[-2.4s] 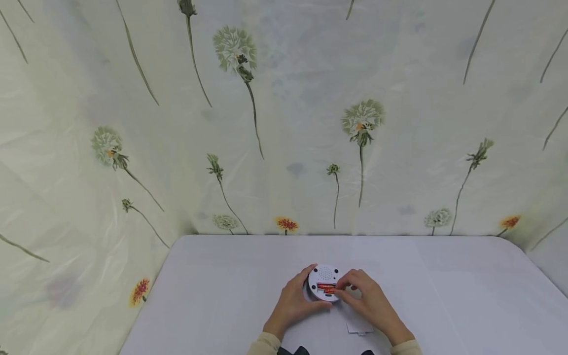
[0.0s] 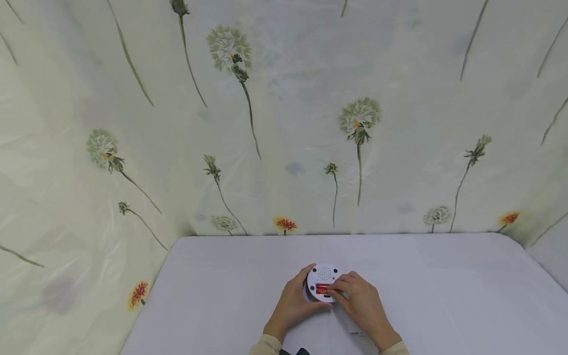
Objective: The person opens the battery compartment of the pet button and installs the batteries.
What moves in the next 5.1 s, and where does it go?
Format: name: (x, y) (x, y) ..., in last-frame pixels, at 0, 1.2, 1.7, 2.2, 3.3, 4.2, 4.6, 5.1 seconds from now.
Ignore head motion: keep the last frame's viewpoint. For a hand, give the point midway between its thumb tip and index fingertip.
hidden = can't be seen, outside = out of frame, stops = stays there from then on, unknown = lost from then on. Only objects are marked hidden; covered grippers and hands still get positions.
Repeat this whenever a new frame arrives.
right hand: (338, 287) (344, 283) (344, 285) (343, 288) (341, 272) (345, 285) (343, 282) (333, 283)

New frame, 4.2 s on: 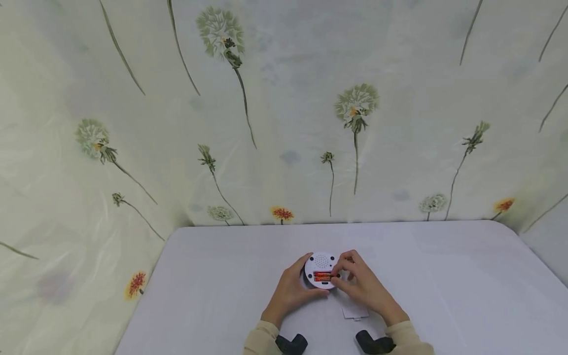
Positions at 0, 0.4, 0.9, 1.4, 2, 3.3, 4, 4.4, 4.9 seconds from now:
right hand: (341, 274) (339, 271) (329, 272) (322, 274) (326, 263) (330, 259) (341, 259) (352, 278) (359, 301)

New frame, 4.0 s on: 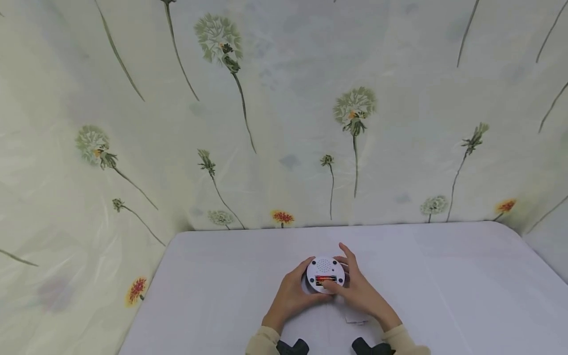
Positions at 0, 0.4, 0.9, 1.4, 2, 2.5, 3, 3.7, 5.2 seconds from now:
white battery cover: (355, 317) (355, 317) (355, 317) (357, 317) (360, 319) (362, 310) (360, 293) (335, 284) (326, 285)
right hand: (342, 262) (353, 281) (361, 304) (358, 317) (361, 317) (363, 305) (359, 288) (340, 284) (340, 287)

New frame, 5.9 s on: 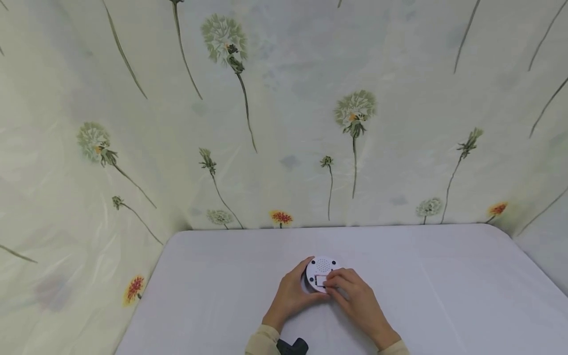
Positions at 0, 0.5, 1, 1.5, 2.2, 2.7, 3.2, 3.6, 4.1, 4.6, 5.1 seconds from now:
right hand: (335, 284) (335, 283) (332, 281) (332, 281) (340, 267) (339, 267) (338, 267) (341, 268) (339, 277) (343, 271) (346, 268)

